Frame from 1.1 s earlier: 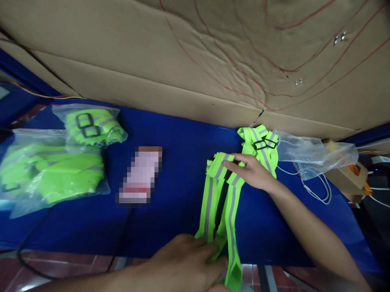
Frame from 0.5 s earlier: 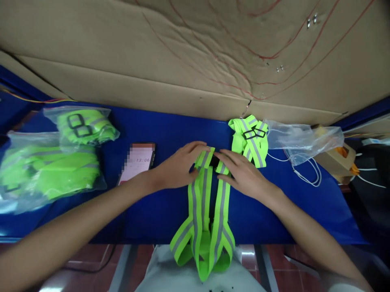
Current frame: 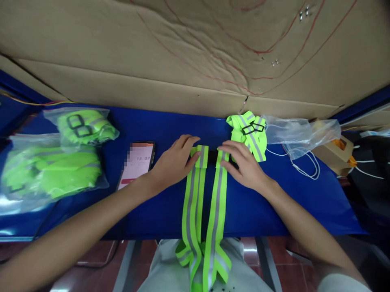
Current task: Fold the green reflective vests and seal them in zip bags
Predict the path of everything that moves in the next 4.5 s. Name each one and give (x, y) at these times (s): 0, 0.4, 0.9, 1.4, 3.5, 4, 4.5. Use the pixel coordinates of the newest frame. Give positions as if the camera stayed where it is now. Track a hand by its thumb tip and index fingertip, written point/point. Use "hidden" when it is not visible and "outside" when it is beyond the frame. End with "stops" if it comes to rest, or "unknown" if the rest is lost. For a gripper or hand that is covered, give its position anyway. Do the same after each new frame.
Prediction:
green reflective strap vest: (206, 211) (205, 209) (208, 209) (210, 207) hidden hidden (234, 194)
left hand: (198, 154)/(201, 142) (204, 155)/(205, 141) (209, 163)/(210, 152) (208, 168)/(210, 160) unknown
right hand: (221, 162)/(217, 148) (222, 152)/(220, 140) (214, 168)/(211, 152) (213, 170)/(210, 148) unknown

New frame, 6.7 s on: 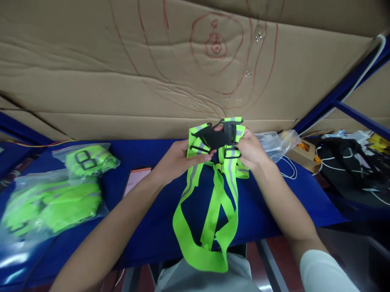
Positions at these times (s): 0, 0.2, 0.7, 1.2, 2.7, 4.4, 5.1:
green reflective strap vest: (214, 182) (215, 180) (207, 184) (204, 186) (205, 188) (202, 172) (205, 170)
left hand: (214, 158)/(210, 154) (214, 160)/(210, 150) (212, 158)/(206, 138) (214, 158)/(206, 137) (216, 164)/(220, 152) (205, 158)/(206, 152) (212, 168)/(218, 155)
right hand: (218, 139)/(216, 131) (212, 140)/(208, 132) (206, 152)/(195, 145) (211, 165)/(205, 145) (209, 163)/(201, 147) (207, 163)/(188, 150) (205, 158)/(199, 147)

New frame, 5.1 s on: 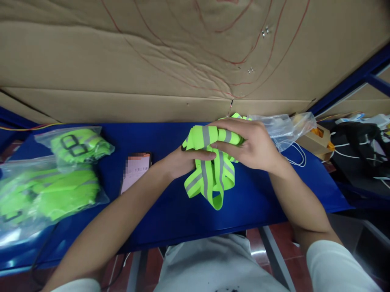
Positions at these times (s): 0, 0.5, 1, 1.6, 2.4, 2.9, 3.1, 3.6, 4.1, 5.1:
green reflective strap vest: (211, 158) (211, 148) (205, 148) (213, 148) (205, 140) (196, 135) (196, 135) (200, 129) (179, 145) (193, 166)
clear zip bag: (274, 126) (274, 126) (274, 126) (274, 126) (274, 126) (274, 126) (274, 126) (274, 126) (275, 126) (222, 147)
left hand: (219, 155)/(225, 140) (221, 156)/(218, 144) (209, 142)/(210, 126) (213, 161)/(208, 117) (187, 113)/(210, 123) (199, 143)/(192, 103) (196, 142)/(194, 107) (213, 146)/(207, 123) (190, 152)/(187, 139) (204, 176)/(203, 161)
right hand: (211, 144)/(204, 130) (221, 138)/(210, 122) (216, 151)/(198, 134) (211, 152)/(203, 133) (214, 136)/(198, 129) (216, 121)/(214, 97) (202, 132)/(206, 110) (204, 134)/(211, 113) (245, 120)/(248, 117) (210, 159)/(220, 165)

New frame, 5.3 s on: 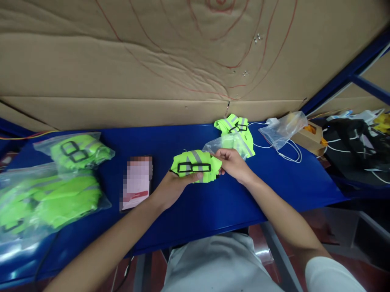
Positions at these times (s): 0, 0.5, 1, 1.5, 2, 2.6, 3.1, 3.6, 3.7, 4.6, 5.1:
green reflective strap vest: (195, 165) (189, 160) (194, 165) (196, 170) (200, 174) (199, 171) (201, 180) (214, 163) (209, 168) (215, 186) (205, 188)
clear zip bag: (224, 147) (218, 148) (220, 149) (216, 160) (223, 169) (207, 153) (207, 158) (208, 176) (203, 179) (203, 194) (206, 184)
left hand: (206, 177)/(204, 161) (200, 166)/(197, 154) (201, 172)/(197, 159) (204, 182)/(201, 169) (205, 186)/(208, 170) (189, 174)/(204, 161) (190, 185)/(203, 174) (205, 194)/(188, 142) (207, 191)/(202, 154) (215, 219)/(217, 161) (216, 171)/(216, 150)
right hand: (206, 156)/(215, 164) (209, 156)/(220, 165) (209, 162)/(213, 170) (209, 172)/(209, 157) (202, 190)/(196, 157) (213, 169)/(210, 169) (203, 192)/(189, 170) (219, 168)/(223, 147) (217, 167)/(222, 151) (214, 203)/(208, 177) (222, 218)/(205, 183)

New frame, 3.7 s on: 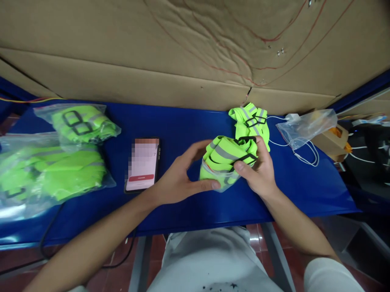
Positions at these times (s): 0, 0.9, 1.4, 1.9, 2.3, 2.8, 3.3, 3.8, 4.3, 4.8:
green reflective strap vest: (227, 161) (233, 184) (221, 185) (209, 184) (205, 197) (202, 182) (202, 182) (205, 185) (208, 192) (210, 199)
clear zip bag: (219, 173) (217, 190) (223, 180) (210, 178) (206, 190) (203, 177) (202, 178) (205, 180) (209, 186) (211, 193)
left hand: (221, 186)/(219, 144) (230, 218)/(240, 155) (239, 166)/(238, 142) (216, 170)/(213, 146) (213, 165)/(216, 160) (194, 144)/(202, 139) (195, 144)/(202, 139) (203, 151)/(208, 154) (205, 156)/(211, 158) (207, 165)/(216, 163)
right hand: (238, 162)/(243, 143) (232, 202)/(229, 172) (243, 222)/(222, 177) (232, 173)/(230, 172) (228, 176)/(220, 160) (231, 154)/(228, 156) (226, 156)/(228, 160) (228, 155)/(231, 159) (225, 162)/(227, 163) (225, 169)/(226, 169)

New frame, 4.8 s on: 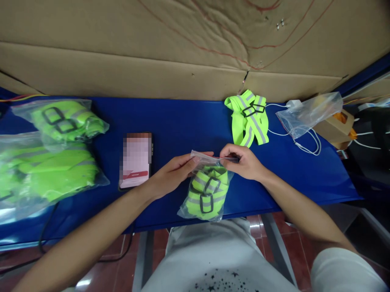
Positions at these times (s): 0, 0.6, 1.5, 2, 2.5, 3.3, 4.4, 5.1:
green reflective strap vest: (207, 193) (210, 197) (210, 204) (175, 147) (89, 101) (93, 99) stops
clear zip bag: (207, 187) (209, 193) (208, 201) (174, 141) (79, 95) (84, 95) stops
green reflective strap vest: (248, 117) (248, 117) (248, 117) (248, 117) (248, 116) (237, 119) (226, 130) (221, 126)
left hand: (201, 159)/(211, 156) (209, 170)/(219, 164) (208, 172)/(208, 174) (156, 122)/(155, 124) (66, 80)/(59, 61) (222, 151)/(219, 131) (213, 154)/(221, 139) (228, 137)/(236, 121)
right hand: (221, 162)/(222, 162) (216, 168)/(217, 167) (211, 175)/(209, 173) (242, 139)/(231, 139) (249, 126)/(256, 114) (249, 140)/(230, 134) (236, 144)/(238, 122) (250, 157)/(243, 127)

